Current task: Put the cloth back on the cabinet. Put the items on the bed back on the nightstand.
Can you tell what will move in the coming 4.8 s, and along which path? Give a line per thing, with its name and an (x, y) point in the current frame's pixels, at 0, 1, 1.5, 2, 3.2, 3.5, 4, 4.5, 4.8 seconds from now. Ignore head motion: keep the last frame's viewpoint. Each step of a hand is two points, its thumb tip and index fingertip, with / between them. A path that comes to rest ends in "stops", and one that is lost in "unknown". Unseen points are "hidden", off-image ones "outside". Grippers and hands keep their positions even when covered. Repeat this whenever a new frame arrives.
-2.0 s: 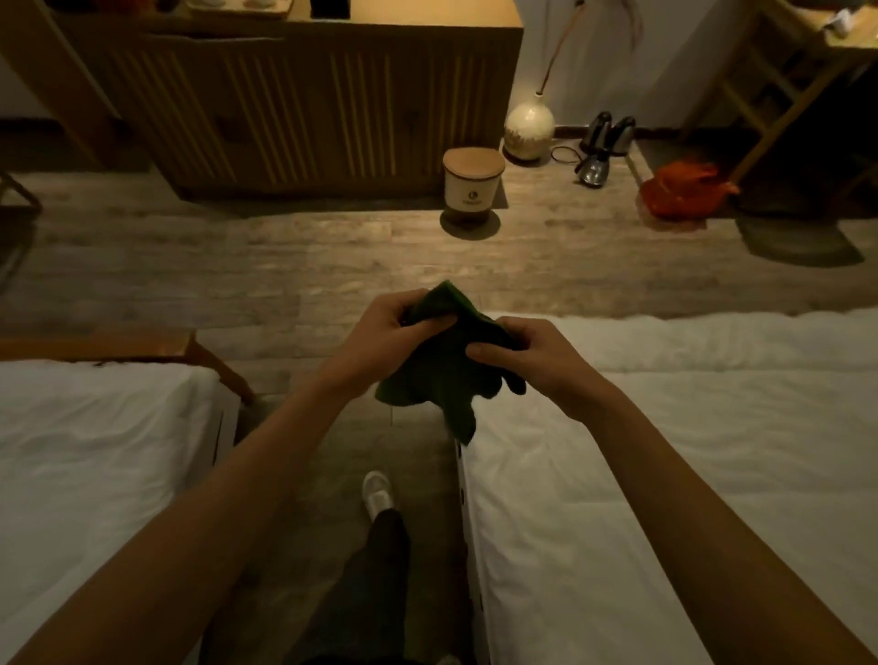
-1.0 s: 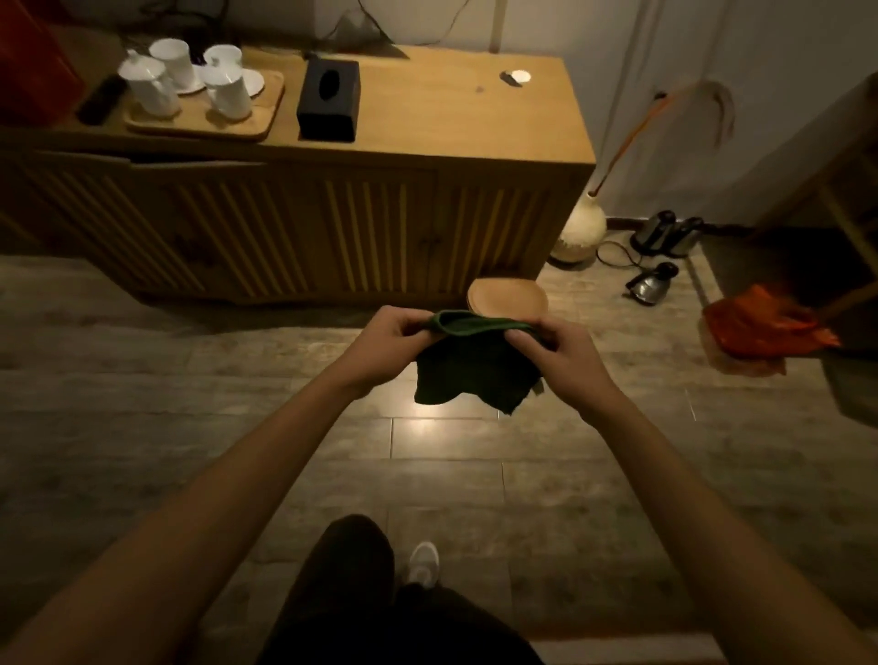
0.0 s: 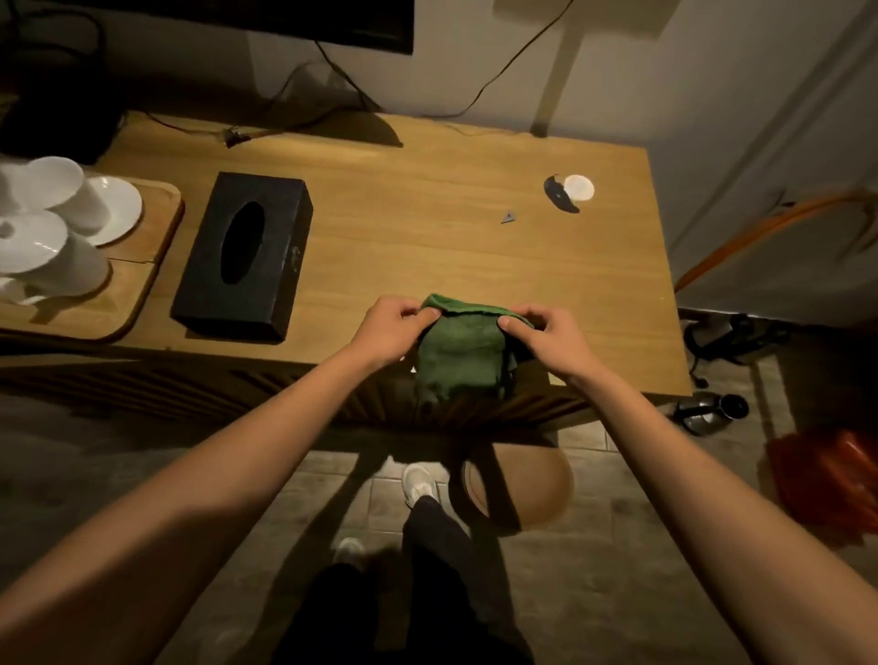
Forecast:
left hand: (435, 310)/(424, 333) (233, 315)/(200, 271) outside unknown
right hand: (500, 318)/(501, 318) (259, 285)/(250, 259) outside unknown

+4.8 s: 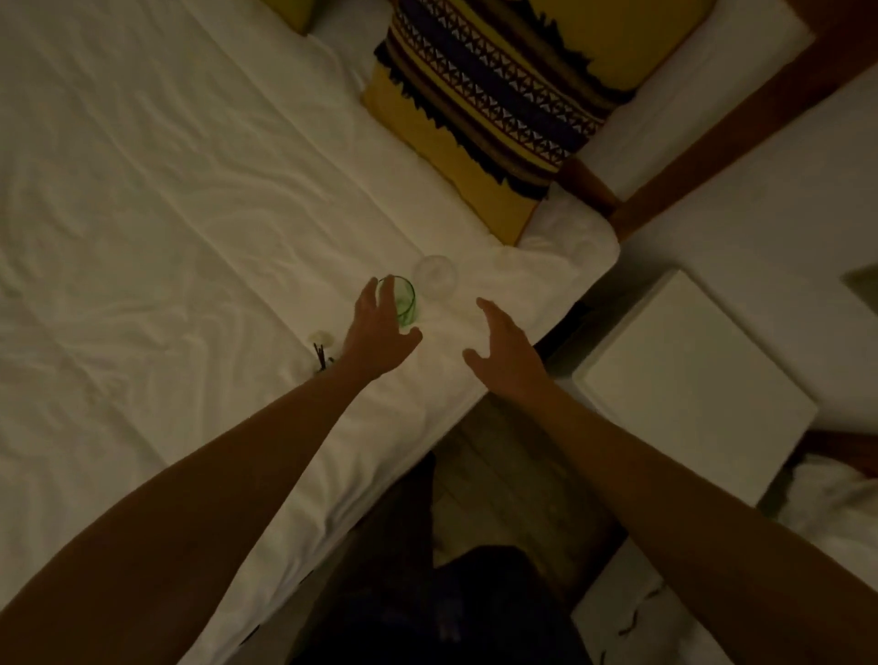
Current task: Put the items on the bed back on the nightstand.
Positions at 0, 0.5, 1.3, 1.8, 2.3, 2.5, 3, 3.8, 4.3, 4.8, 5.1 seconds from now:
green drinking glass: (402, 302) (402, 302) (447, 285) (622, 285) (689, 299) (702, 295) stops
clear drinking glass: (435, 278) (435, 278) (502, 267) (675, 295) (738, 321) stops
left hand: (417, 333)/(383, 280) (422, 320)/(380, 265) (459, 316)/(443, 262) (625, 311)/(626, 260) (688, 322)/(701, 277) (699, 319)/(714, 275) (708, 313)/(722, 271) (706, 316)/(720, 253) (592, 287)/(593, 219) (464, 321)/(430, 265) (395, 321)/(358, 275)
right hand: (462, 351)/(483, 302) (430, 307)/(437, 247) (492, 293)/(513, 240) (653, 312)/(691, 279) (715, 331)/(762, 313) (719, 330)/(764, 314) (720, 323)/(763, 309) (717, 316)/(773, 287) (614, 279)/(650, 229) (473, 302)/(489, 234) (427, 333)/(429, 268)

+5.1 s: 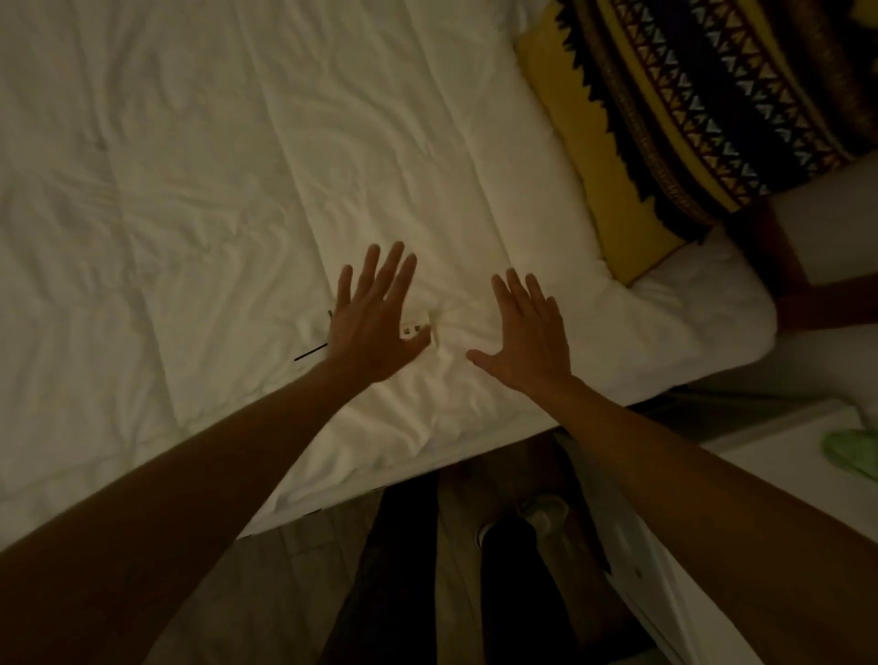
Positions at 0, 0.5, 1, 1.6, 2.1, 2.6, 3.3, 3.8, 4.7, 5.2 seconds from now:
reed diffuser with black sticks: (320, 347) (320, 347) (325, 336) (389, 322) (653, 412) outside outside outside outside outside
small white sign card: hidden (389, 338) (384, 340) (442, 330) (666, 424) (866, 629) outside outside outside outside
left hand: (430, 324)/(408, 251) (270, 332)/(298, 289) (338, 353)/(341, 322) (391, 334)/(401, 308) (612, 412)/(629, 388) (857, 604)/(867, 576) outside outside outside outside
right hand: (464, 351)/(502, 274) (395, 367)/(397, 305) (389, 361)/(381, 316) (430, 354)/(450, 303) (660, 430)/(671, 416) (857, 632)/(863, 627) outside outside outside outside

